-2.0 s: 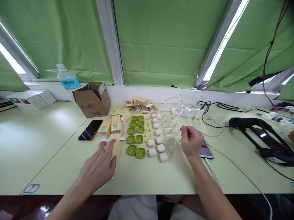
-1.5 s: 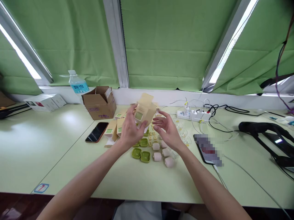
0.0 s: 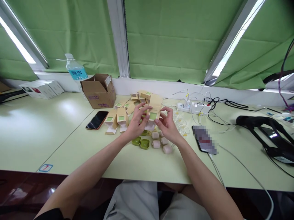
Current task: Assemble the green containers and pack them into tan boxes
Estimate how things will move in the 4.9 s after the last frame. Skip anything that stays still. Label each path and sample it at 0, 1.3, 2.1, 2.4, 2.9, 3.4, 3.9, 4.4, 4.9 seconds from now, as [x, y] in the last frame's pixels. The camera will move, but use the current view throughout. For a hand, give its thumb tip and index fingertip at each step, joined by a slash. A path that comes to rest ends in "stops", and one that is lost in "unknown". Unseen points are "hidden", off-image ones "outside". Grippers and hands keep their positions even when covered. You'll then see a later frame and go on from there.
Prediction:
tan box with green label: [154, 111] [156, 115] [154, 116] [154, 116] [154, 115] [150, 113] [114, 139] stops
left hand: [149, 115]/[152, 109] [154, 131]/[155, 113] [153, 126]/[152, 116] [153, 124]/[151, 117] [153, 125]/[152, 118] [146, 124]/[141, 102] [115, 143]/[115, 130] [105, 142]/[102, 127] [137, 154]/[145, 146]
right hand: [155, 119]/[160, 113] [158, 126]/[157, 116] [155, 130]/[154, 118] [154, 129]/[154, 119] [156, 126]/[154, 120] [158, 128]/[155, 119] [173, 117]/[171, 118] [191, 129]/[190, 129] [181, 143]/[179, 143]

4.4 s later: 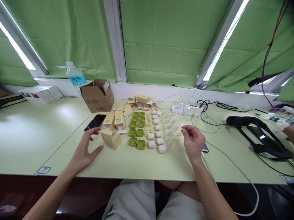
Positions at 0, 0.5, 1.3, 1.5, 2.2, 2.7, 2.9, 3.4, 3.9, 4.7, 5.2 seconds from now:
green container base: [141, 144] [141, 144] [138, 127] [141, 117] [141, 119] [142, 121] [146, 122] [149, 124] [150, 126] [151, 127] [149, 125]
small yellow clip: hidden hidden hidden hidden [156, 117] [160, 117] [159, 119] [154, 124] [152, 125] stops
left hand: [102, 144]/[100, 129] [133, 153]/[141, 146] [140, 132]/[141, 123] [143, 122]/[142, 113] [144, 125]/[142, 111] [145, 125]/[145, 115] [146, 125]/[149, 116] [148, 127]/[152, 117] [151, 129]/[155, 122] [152, 130]/[155, 122] [148, 128]/[153, 119]
right hand: [182, 129]/[182, 129] [175, 142]/[173, 142] [147, 134]/[146, 135] [147, 134]/[146, 133] [155, 117]/[157, 119] [161, 120]/[163, 117] [158, 120]/[162, 118] [156, 125]/[152, 123] [154, 125]/[150, 126] [153, 125]/[149, 127] [154, 128]/[149, 125]

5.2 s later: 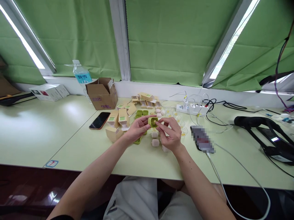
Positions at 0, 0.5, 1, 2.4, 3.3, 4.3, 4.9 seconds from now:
green container base: [153, 122] [152, 121] [153, 122] [147, 116] [152, 119] [154, 122] [151, 120]
small yellow clip: [155, 122] [154, 122] hidden [148, 116] [148, 119] [150, 122] hidden
pale pink roll: hidden hidden hidden [166, 147] [160, 118] [159, 122] [156, 121]
left hand: [152, 126]/[157, 116] [152, 125]/[155, 116] [152, 126]/[156, 117] [148, 121]/[147, 111] [154, 122]/[153, 113] [156, 125]/[156, 116] [157, 125]/[155, 114]
right hand: [158, 126]/[153, 123] [157, 127]/[152, 121] [156, 127]/[150, 122] [167, 149]/[164, 146] [159, 121]/[158, 116] [157, 121]/[157, 120] [154, 121]/[154, 122]

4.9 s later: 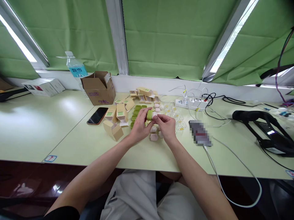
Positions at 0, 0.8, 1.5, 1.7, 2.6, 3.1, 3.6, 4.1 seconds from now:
green container base: [149, 115] [148, 117] [148, 118] [148, 117] [143, 110] [144, 111] [147, 113] [151, 117]
pale pink roll: [154, 116] [151, 119] [151, 119] [151, 119] [147, 109] [149, 111] [151, 113] [154, 117]
clear plastic cover with yellow sticker: hidden hidden hidden hidden [173, 136] [180, 133] [157, 114] [156, 118]
left hand: [155, 119]/[153, 108] [154, 118]/[156, 112] [156, 121]/[157, 112] [154, 121]/[157, 112] [148, 115]/[145, 106] [151, 118]/[146, 107] [152, 120]/[149, 109] [154, 123]/[154, 111]
right hand: [152, 115]/[152, 116] [153, 121]/[148, 115] [154, 122]/[148, 114] [153, 122]/[149, 113] [173, 136]/[176, 131] [174, 133]/[181, 128] [154, 120]/[155, 110] [153, 122]/[154, 113]

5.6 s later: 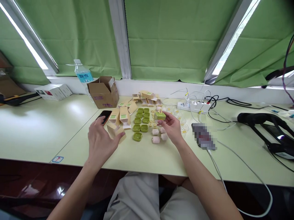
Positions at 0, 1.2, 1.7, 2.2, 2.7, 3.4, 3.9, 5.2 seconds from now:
tan box with green label: [116, 132] hidden [152, 111] [154, 122] [154, 120] [156, 120] [156, 118] [158, 124]
green container base: [160, 116] [167, 114] [173, 113] [163, 123] [165, 119] [158, 118] [156, 117] hidden
small yellow clip: hidden hidden [177, 110] [166, 121] [167, 117] [159, 117] hidden hidden
clear plastic cover with yellow sticker: [159, 111] [163, 111] [168, 111] [157, 122] [160, 120] hidden hidden hidden
right hand: [157, 120]/[160, 112] [164, 117]/[166, 112] [167, 117]/[172, 110] [157, 132]/[160, 115] [159, 126]/[163, 113] [158, 124]/[158, 112] [160, 121]/[167, 110] [166, 117]/[162, 117]

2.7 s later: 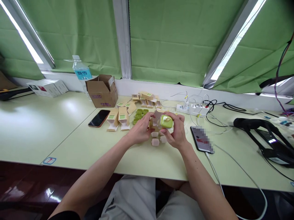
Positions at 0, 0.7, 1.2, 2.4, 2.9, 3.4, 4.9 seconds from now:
tan box with green label: [155, 122] [157, 122] [157, 120] [160, 126] [160, 126] [157, 121] [128, 93]
green container base: [166, 122] [159, 120] [157, 119] hidden hidden hidden hidden
small yellow clip: [168, 120] [159, 119] hidden hidden hidden hidden hidden
left hand: [154, 130]/[155, 119] [158, 128]/[153, 117] [158, 126]/[149, 112] [161, 130]/[154, 116] [161, 131]/[154, 117] [157, 125]/[153, 111] [132, 95]/[127, 88]
right hand: [160, 128]/[164, 115] [158, 126]/[159, 114] [161, 123]/[168, 113] [167, 120]/[162, 119] [166, 119]/[163, 120] [163, 124]/[163, 117] [162, 127]/[159, 118]

